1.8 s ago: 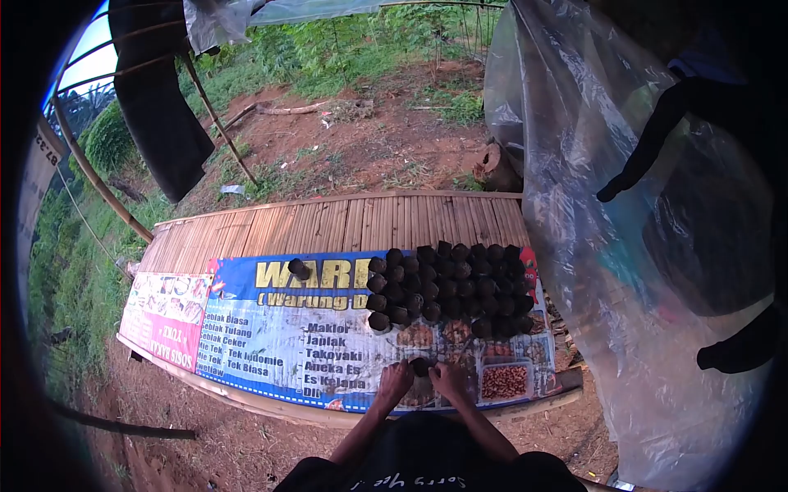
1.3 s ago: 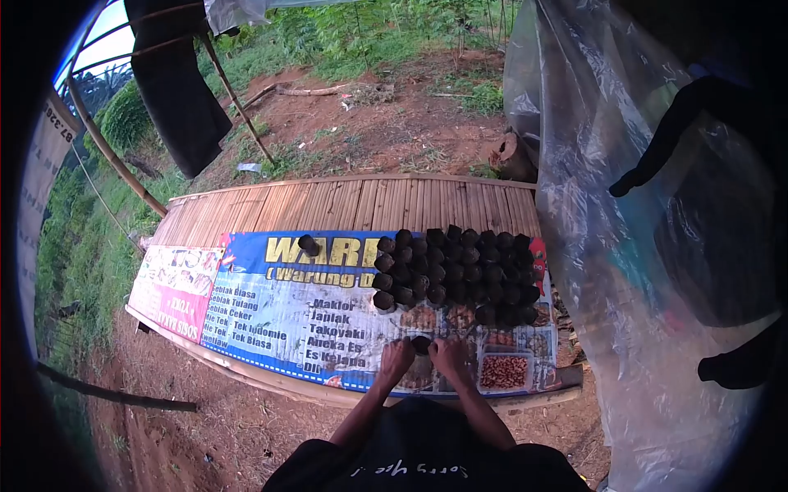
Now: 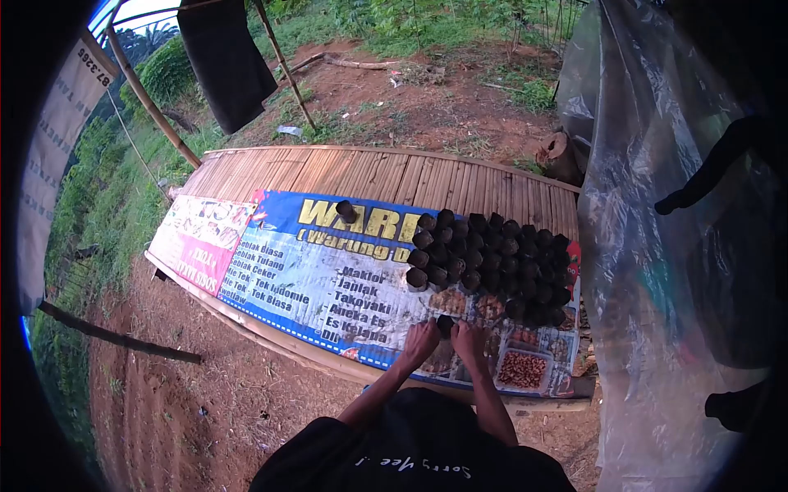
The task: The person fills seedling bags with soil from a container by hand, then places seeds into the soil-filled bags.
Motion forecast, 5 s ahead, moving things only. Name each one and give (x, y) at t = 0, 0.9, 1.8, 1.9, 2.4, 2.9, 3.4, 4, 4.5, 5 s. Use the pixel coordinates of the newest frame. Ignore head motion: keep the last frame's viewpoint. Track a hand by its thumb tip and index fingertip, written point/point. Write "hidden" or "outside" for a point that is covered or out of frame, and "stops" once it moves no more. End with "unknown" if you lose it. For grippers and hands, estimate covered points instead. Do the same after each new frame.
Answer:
black soil-filled seedling bag: (445, 325) (436, 336) (437, 333) (437, 333) (424, 328) (351, 281) (322, 234) (330, 211) stops
left hand: (435, 329)/(432, 328) (427, 337)/(421, 333) (416, 325)/(419, 316) (418, 331)/(422, 318) (408, 332)/(413, 317) (339, 289)/(343, 275) (314, 243)/(315, 232) (320, 230)/(323, 220) (320, 286)/(320, 289) (361, 306)/(359, 303)
right hand: (453, 326)/(459, 327) (444, 333)/(458, 336) (451, 338)/(454, 339) (447, 340)/(456, 331) (422, 339)/(436, 323) (353, 291)/(361, 277) (325, 244)/(331, 233) (326, 230)/(334, 225) (391, 317)/(393, 312) (425, 297)/(427, 308)

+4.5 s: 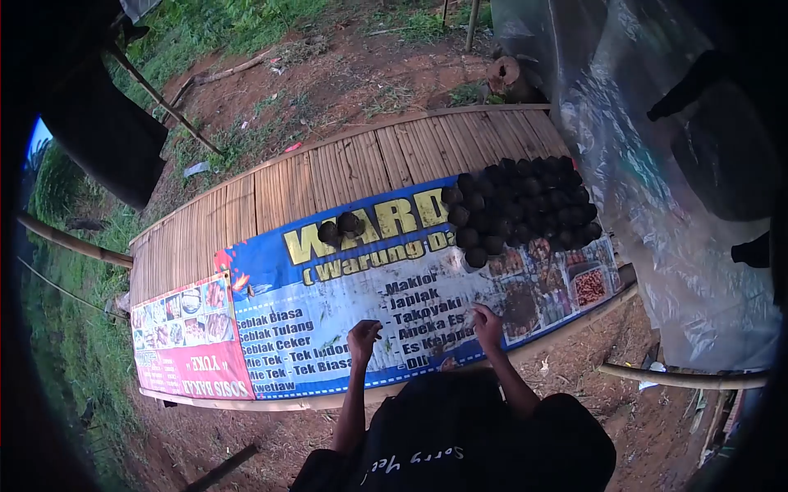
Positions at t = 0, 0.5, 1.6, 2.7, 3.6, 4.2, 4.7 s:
black soil-filled seedling bag: (477, 257) (477, 257) (525, 303) (534, 298) stops
left hand: (379, 323)/(378, 325) (440, 317)/(429, 314) (520, 303)/(512, 303) (530, 298)/(519, 303) (529, 301)/(524, 302) (528, 301)/(523, 304) (525, 314)/(526, 291)
right hand: (475, 310)/(472, 304) (488, 271)/(489, 280) (530, 303)/(529, 304) (535, 298)/(540, 295) (538, 292)/(541, 292) (545, 290)/(547, 292) (546, 277)/(552, 272)

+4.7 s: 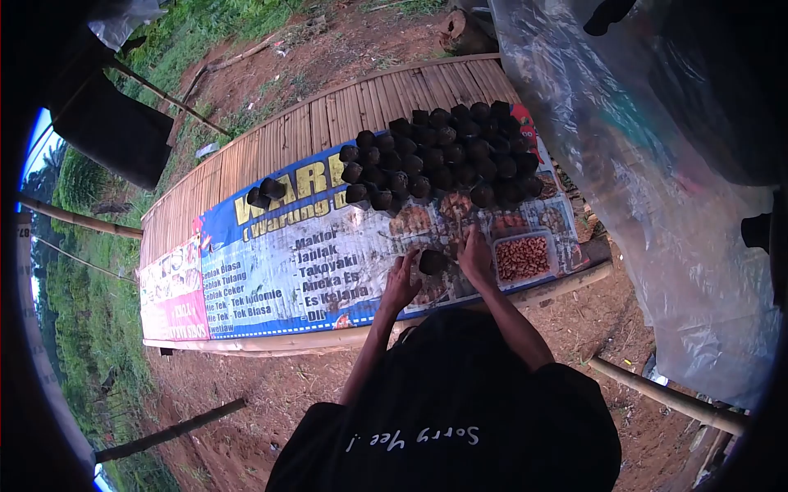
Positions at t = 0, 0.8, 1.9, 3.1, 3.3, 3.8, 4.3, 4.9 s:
thin wooden stick: (461, 234) (460, 246) (432, 256) (434, 264) stops
right hand: (460, 240)/(468, 234) (467, 255)/(464, 240) (434, 259)/(434, 254) (435, 264)/(440, 264) (436, 262)/(442, 262) (437, 265)/(441, 262) stops

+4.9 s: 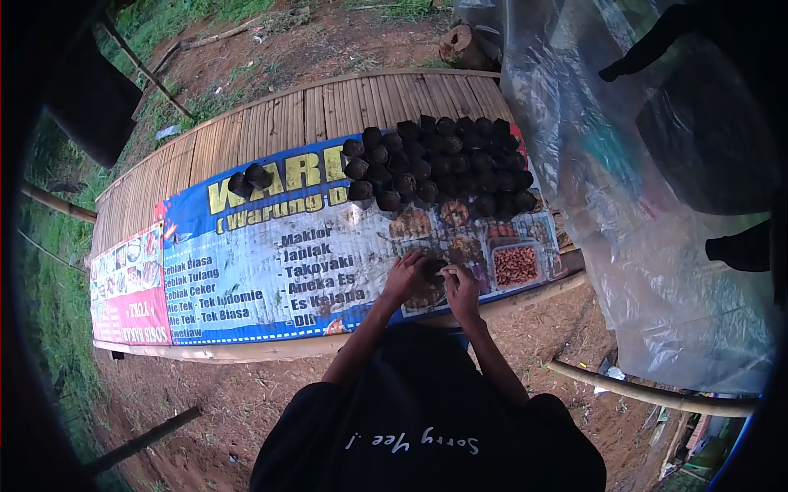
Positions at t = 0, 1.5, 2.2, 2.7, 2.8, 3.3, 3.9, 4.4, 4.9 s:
thin wooden stick: (442, 271) (438, 268) (436, 267) (440, 267) (438, 267) (440, 268) (462, 257) (469, 256) (469, 256)
left hand: (428, 285)/(430, 259) (424, 279)/(430, 258) (424, 282)/(428, 257) (423, 279)/(429, 257) (424, 280)/(429, 257) (424, 282)/(428, 257) (419, 286)/(421, 260) (413, 285)/(410, 256) (407, 284)/(405, 258)
right hand: (446, 272)/(446, 270) (442, 266)/(444, 264) (441, 266)/(443, 264) (442, 267)/(444, 264) (443, 264)/(444, 263) (443, 265)/(446, 263) (468, 247)/(475, 248) (511, 259)/(527, 249) (516, 261)/(518, 256)

